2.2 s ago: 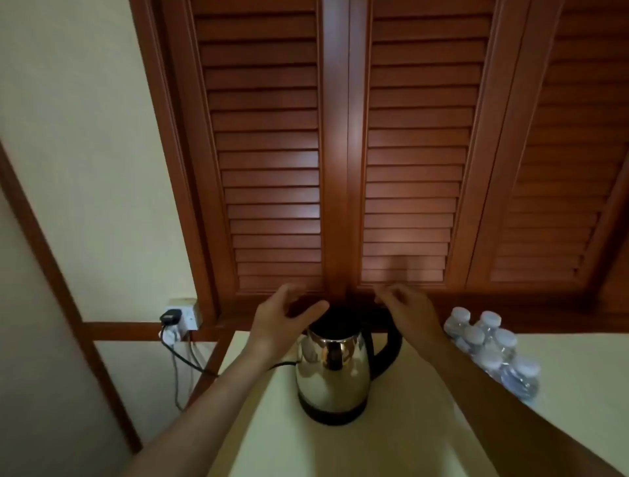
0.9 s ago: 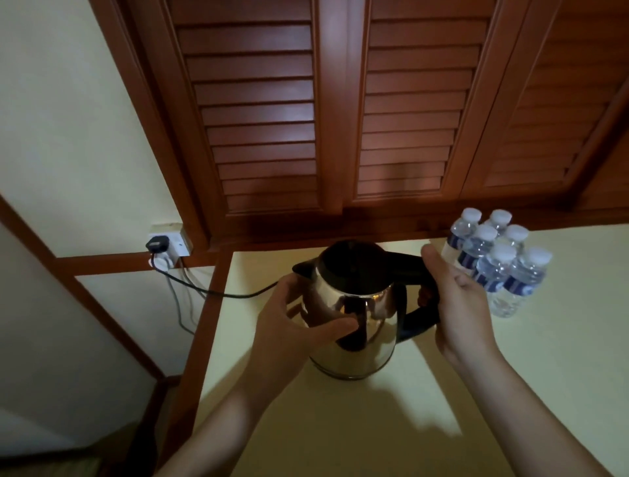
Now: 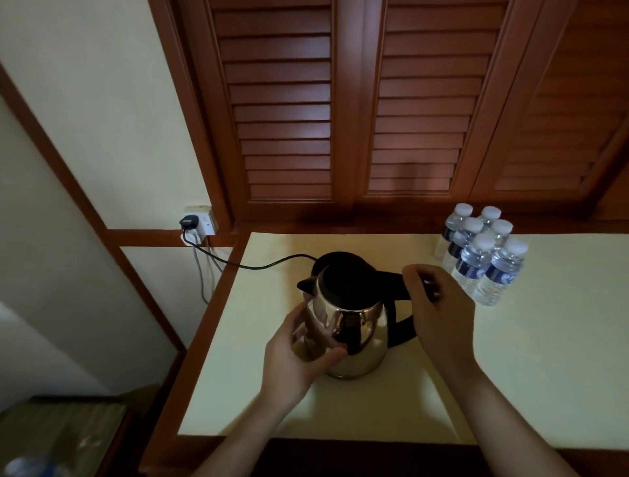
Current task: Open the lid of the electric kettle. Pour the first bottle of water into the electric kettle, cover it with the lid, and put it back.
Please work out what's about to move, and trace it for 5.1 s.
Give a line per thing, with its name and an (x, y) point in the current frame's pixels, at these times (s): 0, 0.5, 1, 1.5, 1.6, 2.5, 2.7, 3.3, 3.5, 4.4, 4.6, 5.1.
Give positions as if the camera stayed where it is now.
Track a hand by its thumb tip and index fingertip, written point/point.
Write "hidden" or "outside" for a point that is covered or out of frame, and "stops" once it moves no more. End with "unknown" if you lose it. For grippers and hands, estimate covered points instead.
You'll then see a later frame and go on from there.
small water bottle with blue label: (471, 267) (471, 267) (471, 267) (471, 267) (471, 267) (471, 267) (471, 267) (471, 267) (473, 269) (516, 338) (479, 343) (348, 350)
white bottle cap: (484, 241) (484, 241) (484, 241) (484, 241) (484, 241) (484, 241) (484, 241) (484, 241) (484, 241) (563, 295) (523, 298) (359, 315)
left hand: (346, 351)/(316, 301) (345, 356)/(314, 302) (343, 357)/(313, 301) (342, 355)/(310, 302) (341, 353)/(311, 304) (346, 358)/(307, 312) (366, 374)/(336, 339) (503, 311)/(489, 290) (479, 293)/(453, 272) (550, 377)/(526, 348) (527, 380)/(477, 363) (364, 396)/(350, 363)
right hand: (409, 269)/(404, 272) (339, 269)/(370, 270) (386, 244)/(392, 272) (335, 266)/(376, 277) (334, 266)/(377, 270) (436, 261)/(415, 273) (442, 273)/(423, 275) (516, 246)/(513, 235) (498, 254)/(487, 242) (569, 297)/(551, 287) (512, 306)/(530, 307) (355, 319)/(338, 303)

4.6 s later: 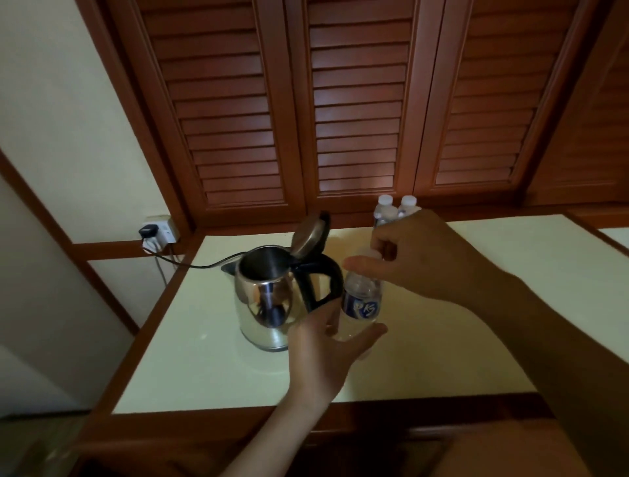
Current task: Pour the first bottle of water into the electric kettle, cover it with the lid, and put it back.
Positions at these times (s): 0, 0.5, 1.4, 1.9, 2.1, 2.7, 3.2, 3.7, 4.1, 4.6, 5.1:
small water bottle with blue label: (360, 305) (246, 321) (235, 317) (229, 316) (222, 312) (200, 263) (210, 247) stops
white bottle cap: (370, 258) (233, 280) (246, 262) (325, 348) (325, 341) hidden hidden hidden hidden hidden (330, 340)
left hand: (385, 328)/(358, 322) (251, 353)/(236, 324) (241, 341)/(232, 318) (236, 343)/(226, 321) (231, 336)/(222, 317) (209, 289)/(194, 266) (203, 271)/(195, 234) (198, 269)/(193, 228) (194, 261)/(190, 222) (193, 261)/(193, 222) (191, 262)/(195, 224)
right hand: (349, 261)/(382, 266) (224, 281)/(218, 272) (241, 268)/(236, 252) (321, 354)/(334, 350) (318, 346)/(331, 338) (323, 347)/(333, 332) stops

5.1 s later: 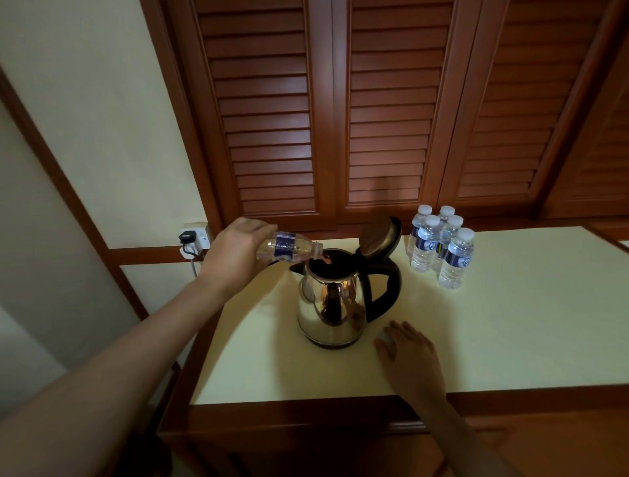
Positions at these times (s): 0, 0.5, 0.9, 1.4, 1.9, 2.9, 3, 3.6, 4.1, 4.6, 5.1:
small water bottle with blue label: (283, 247) (287, 244) (292, 241) (305, 235) (304, 238) (276, 332) (275, 332) (279, 333) (281, 336) (283, 338) (286, 340)
white bottle cap: (384, 338) (383, 337) (382, 337) (382, 337) (383, 338) (382, 350) (381, 351) (274, 306) (266, 312) stops
left hand: (267, 262)/(272, 227) (266, 259)/(275, 224) (264, 251)/(279, 221) (280, 221)/(303, 206) (280, 237)/(291, 211) (295, 353)/(277, 334) (295, 353)/(279, 333) (296, 352)/(284, 332) (298, 354)/(288, 341) (300, 353)/(289, 339) (302, 358)/(290, 342)
right hand: (381, 343)/(386, 331) (381, 342)/(387, 332) (381, 345)/(387, 334) (380, 344)/(387, 333) (380, 344)/(387, 332) (371, 350)/(388, 354) (373, 353)/(388, 355) (280, 309)/(282, 291) (281, 313)/(263, 305) (276, 321)/(283, 306) (264, 322)/(288, 306)

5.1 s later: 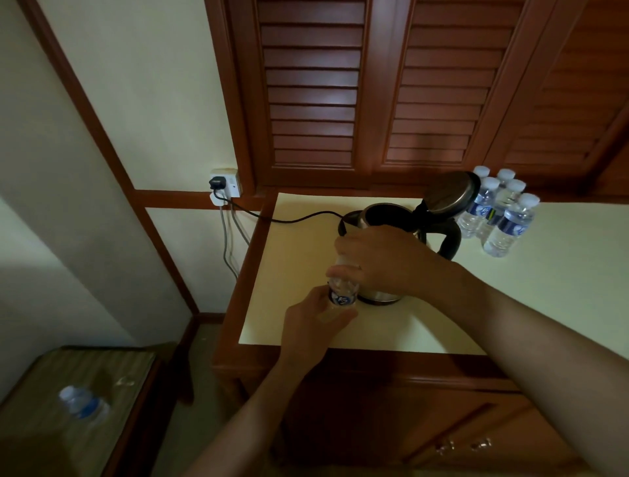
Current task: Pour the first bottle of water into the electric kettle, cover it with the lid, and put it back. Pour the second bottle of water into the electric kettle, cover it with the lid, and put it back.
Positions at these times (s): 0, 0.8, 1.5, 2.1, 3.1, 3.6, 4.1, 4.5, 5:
small water bottle with blue label: (343, 291) (453, 299) (626, 244) (563, 203) (556, 196) stops
small water bottle with blue label: (510, 226) (510, 226) (510, 226) (510, 226) (510, 226) (510, 226) (530, 240) (548, 251) (467, 279)
white bottle cap: (346, 263) (463, 263) outside (583, 177) (574, 172) stops
white bottle cap: (529, 200) (529, 200) (529, 200) (529, 200) (529, 200) (529, 200) (548, 211) (573, 218) (506, 239)
left hand: (352, 310)/(338, 294) (470, 331)/(438, 305) (614, 300)/(562, 262) (598, 274)/(552, 243) (559, 275)/(539, 259) (530, 276)/(483, 250) (541, 275)/(498, 246) (562, 281)/(541, 252) (478, 311)/(455, 281)
right hand: (326, 270)/(347, 258) (451, 316)/(461, 288) (611, 258)/(625, 247) (550, 217)/(563, 209) (573, 247)/(584, 233) (536, 224)/(544, 204) (534, 232)/(544, 228) (565, 243)/(582, 228) (493, 235)/(514, 253)

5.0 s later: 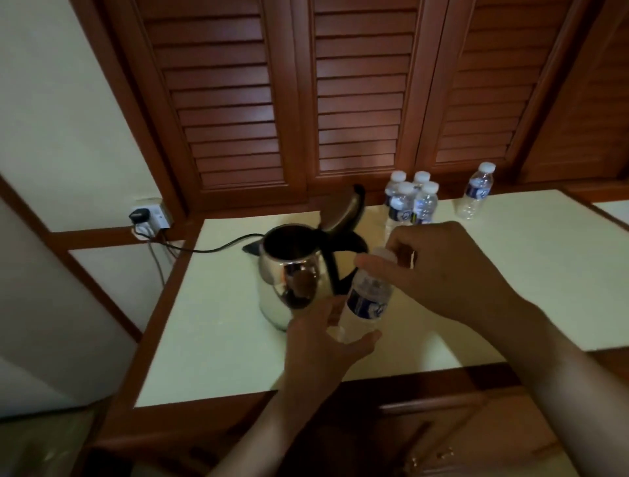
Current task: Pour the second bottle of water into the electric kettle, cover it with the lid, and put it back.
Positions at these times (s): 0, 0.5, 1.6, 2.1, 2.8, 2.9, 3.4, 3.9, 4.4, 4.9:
small water bottle with blue label: (366, 300) (293, 309) (252, 307) (223, 273) (232, 237) (232, 236) (231, 234) (231, 232) (231, 229) (234, 222)
white bottle cap: (382, 258) (290, 270) (337, 330) (342, 330) (342, 328) hidden hidden hidden hidden hidden
left hand: (379, 335)/(356, 304) (297, 347)/(278, 321) (261, 343)/(239, 319) (231, 310)/(212, 286) (205, 267)/(195, 227) (203, 266)/(195, 224) (200, 259)/(199, 217) (196, 259)/(197, 216) (193, 252)/(199, 209) (189, 242)/(200, 201)
right hand: (363, 257)/(396, 271) (279, 282)/(267, 272) (325, 346)/(331, 328) (331, 337)/(342, 327) (333, 343)/(338, 326) (334, 341)/(339, 326) stops

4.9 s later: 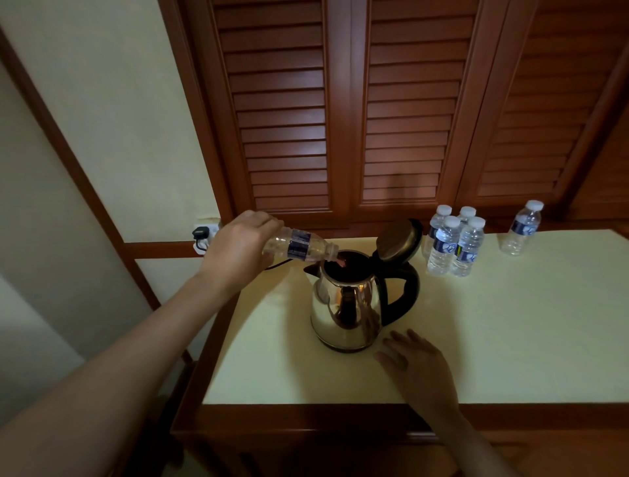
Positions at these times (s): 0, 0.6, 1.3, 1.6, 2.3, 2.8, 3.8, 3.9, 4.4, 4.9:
small water bottle with blue label: (299, 245) (313, 239) (326, 240) (288, 258) (297, 334) (299, 337) (306, 341) (304, 339) (299, 339) (295, 336)
white bottle cap: hidden hidden hidden hidden (392, 351) (301, 309) (300, 315) (299, 313) (295, 313) (292, 308)
left hand: (265, 261)/(277, 226) (284, 231)/(300, 212) (295, 235)/(308, 214) (291, 285)/(272, 258) (310, 361)/(297, 342) (311, 363)/(301, 347) (313, 367)/(304, 350) (311, 367)/(303, 351) (315, 366)/(296, 342) (313, 366)/(291, 340)
right hand: (381, 359)/(384, 346) (381, 357)/(385, 347) (381, 360)/(392, 343) (381, 356)/(388, 348) (384, 358)/(393, 347) (298, 318)/(291, 292) (294, 326)/(286, 312) (287, 326)/(299, 311) (276, 324)/(308, 311) (278, 345)/(312, 325)

